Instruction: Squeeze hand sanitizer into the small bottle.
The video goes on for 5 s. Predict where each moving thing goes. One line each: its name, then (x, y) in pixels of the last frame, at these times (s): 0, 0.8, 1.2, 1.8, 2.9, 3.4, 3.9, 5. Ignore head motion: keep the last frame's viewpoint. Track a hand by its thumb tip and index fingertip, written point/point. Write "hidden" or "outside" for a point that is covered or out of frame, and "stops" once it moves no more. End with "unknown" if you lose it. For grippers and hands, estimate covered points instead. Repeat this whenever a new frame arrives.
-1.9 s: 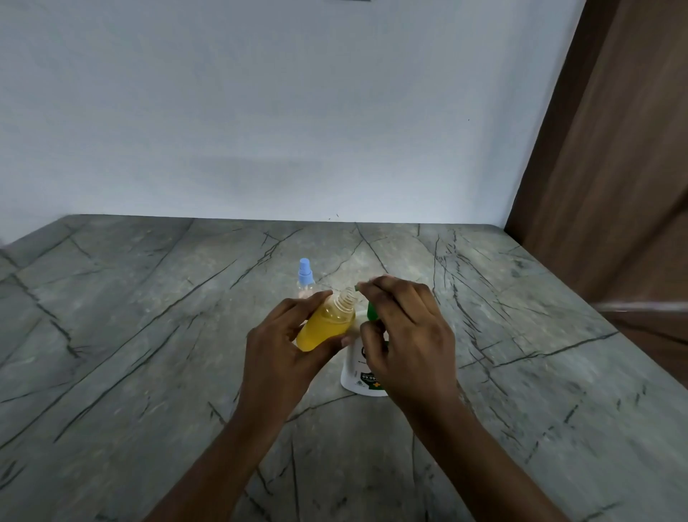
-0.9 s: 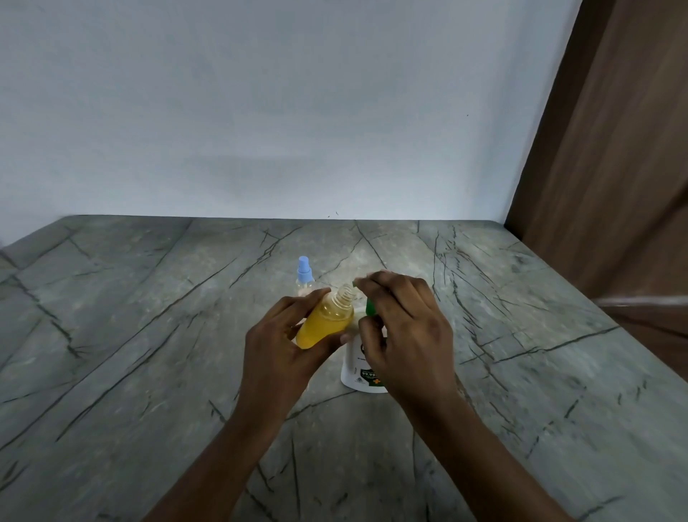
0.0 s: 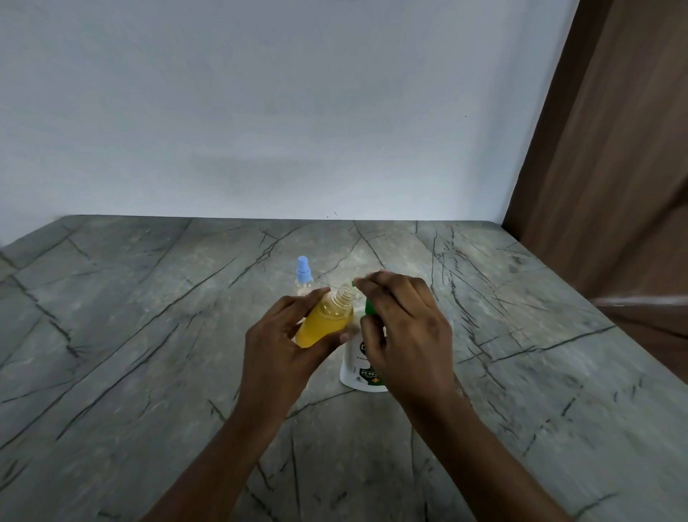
right hand: (371, 301)/(361, 276) (371, 302)/(361, 276) (370, 305)/(363, 282) (357, 312)/(363, 279) (355, 311)/(363, 285) (357, 305)/(362, 279) (360, 306)/(363, 280) (363, 303)/(361, 277)

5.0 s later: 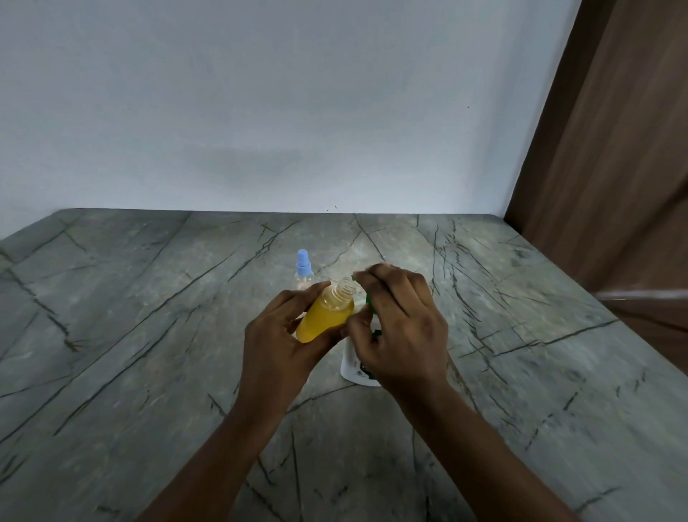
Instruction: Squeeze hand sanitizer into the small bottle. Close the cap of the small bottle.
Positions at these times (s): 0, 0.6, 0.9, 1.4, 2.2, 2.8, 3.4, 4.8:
small clear bottle of yellow liquid: (326, 312) (325, 312) (326, 314) (327, 312) (327, 312) (326, 311) (321, 313) (311, 315)
white Dettol bottle with green pump: (367, 341) (368, 342) (367, 342) (370, 342) (370, 341) (369, 341) (368, 343) (385, 367)
left hand: (354, 321)/(330, 279) (356, 324)/(331, 282) (351, 322)/(330, 281) (355, 322)/(331, 279) (352, 324)/(330, 280) (350, 323)/(330, 279) (341, 319)/(321, 284) (328, 315)/(309, 287)
right hand: (364, 297)/(362, 271) (364, 300)/(364, 269) (363, 302)/(362, 276) (364, 298)/(364, 269) (367, 298)/(365, 269) (368, 297)/(364, 268) (372, 301)/(362, 268) (432, 296)/(432, 266)

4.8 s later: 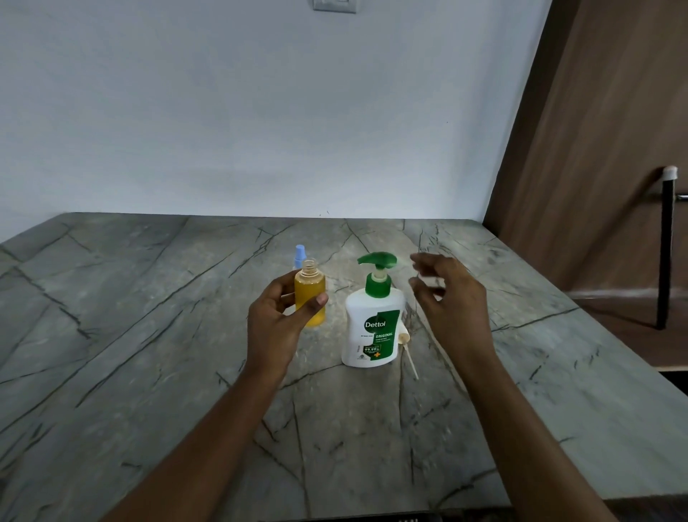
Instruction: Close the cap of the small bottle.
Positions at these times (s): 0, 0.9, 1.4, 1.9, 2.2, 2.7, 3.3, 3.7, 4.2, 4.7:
small clear bottle of yellow liquid: (310, 295) (314, 328) (317, 350) (320, 361) (321, 362) (324, 358) (325, 360) (326, 357) stops
white spray cap with dip tube: (403, 333) (413, 320) (448, 261) (404, 262) (379, 271) (341, 298) (333, 305) (328, 302) stops
left hand: (325, 294)/(308, 271) (328, 329)/(314, 303) (333, 355)/(315, 324) (337, 369)/(322, 329) (340, 369)/(324, 330) (342, 367)/(327, 328) (342, 365)/(329, 326) (340, 361)/(329, 322) (340, 361)/(329, 323) (350, 354)/(328, 318)
right hand: (413, 278)/(412, 253) (413, 322)/(419, 320) (443, 266)/(433, 256) (395, 269)/(392, 254) (367, 284)/(370, 265) (339, 312)/(332, 290) (309, 320)/(340, 312) (328, 324)/(322, 298) (318, 325)/(320, 302) (317, 318)/(325, 296)

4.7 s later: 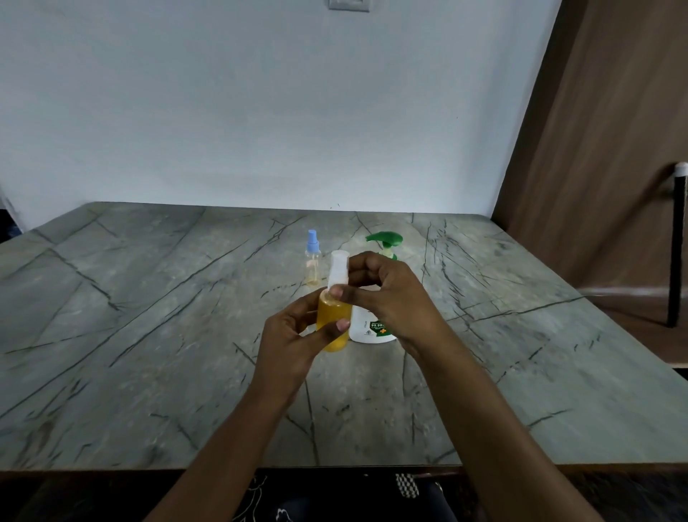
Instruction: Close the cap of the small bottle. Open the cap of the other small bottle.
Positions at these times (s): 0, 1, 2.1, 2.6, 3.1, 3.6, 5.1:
small clear bottle of yellow liquid: (334, 320) (335, 319) (285, 281) (276, 271) (279, 266) stops
white spray cap with dip tube: (339, 269) (338, 269) (282, 244) (274, 241) stops
small clear bottle with blue spray cap: (313, 257) (313, 257) (313, 257) (313, 257) (313, 257) (312, 256) (319, 306)
left hand: (358, 321)/(338, 289) (354, 318)/(337, 288) (297, 280)/(283, 259) (289, 270)/(269, 255) (308, 265)/(291, 240) (326, 266)/(306, 247) (334, 321)/(322, 291)
right hand: (329, 288)/(335, 270) (328, 285)/(327, 269) (317, 292)/(327, 260) (359, 285)/(382, 280) (354, 284)/(381, 282) (355, 299)/(387, 266) (313, 290)/(335, 295)

